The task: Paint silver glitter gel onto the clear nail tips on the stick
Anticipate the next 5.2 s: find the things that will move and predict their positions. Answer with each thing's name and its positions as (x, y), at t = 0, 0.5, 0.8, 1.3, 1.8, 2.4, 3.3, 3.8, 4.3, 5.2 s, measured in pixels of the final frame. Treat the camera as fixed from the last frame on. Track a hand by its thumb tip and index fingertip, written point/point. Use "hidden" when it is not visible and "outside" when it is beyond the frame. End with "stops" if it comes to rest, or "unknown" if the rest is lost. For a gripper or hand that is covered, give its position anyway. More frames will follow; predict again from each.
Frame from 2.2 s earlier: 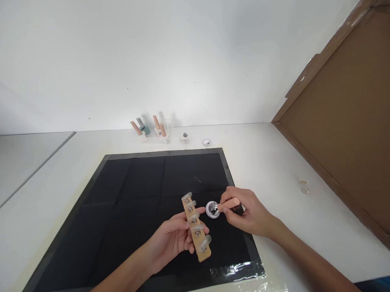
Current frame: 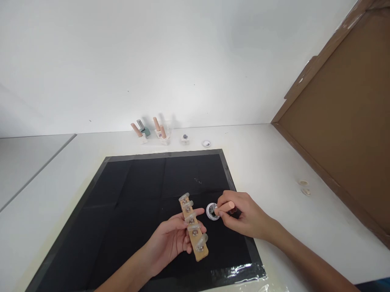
peach-handled nail polish brush: (225, 208) (223, 209) (224, 208) (224, 208) (223, 209) (229, 205) (229, 202) (231, 201) (223, 218) (223, 219)
left hand: (191, 222)/(203, 211) (191, 222)/(203, 211) (191, 222)/(204, 211) (191, 221)/(204, 210) (191, 222)/(204, 210) (191, 222)/(204, 211) (192, 222)/(204, 210) (199, 230)/(206, 214) (206, 228)/(208, 216) (207, 227)/(209, 216)
right hand: (222, 209)/(220, 214) (222, 210)/(219, 215) (222, 210)/(220, 215) (221, 209)/(220, 214) (221, 210)/(221, 215) (223, 207)/(223, 211) (223, 204)/(224, 208) (223, 203)/(226, 208) (221, 224)/(215, 220) (220, 225)/(214, 223)

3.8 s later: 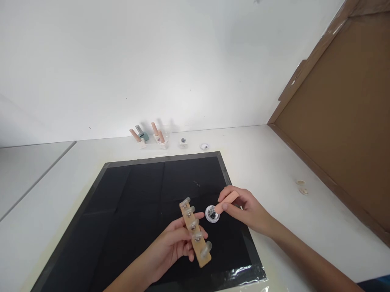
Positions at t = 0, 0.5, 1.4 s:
peach-handled nail polish brush: (227, 202) (219, 218) (219, 220)
left hand: (197, 231)/(204, 216) (204, 229)/(206, 217) (204, 229)/(207, 217)
right hand: (219, 204)/(222, 209) (217, 225)/(211, 221) (216, 226)/(211, 224)

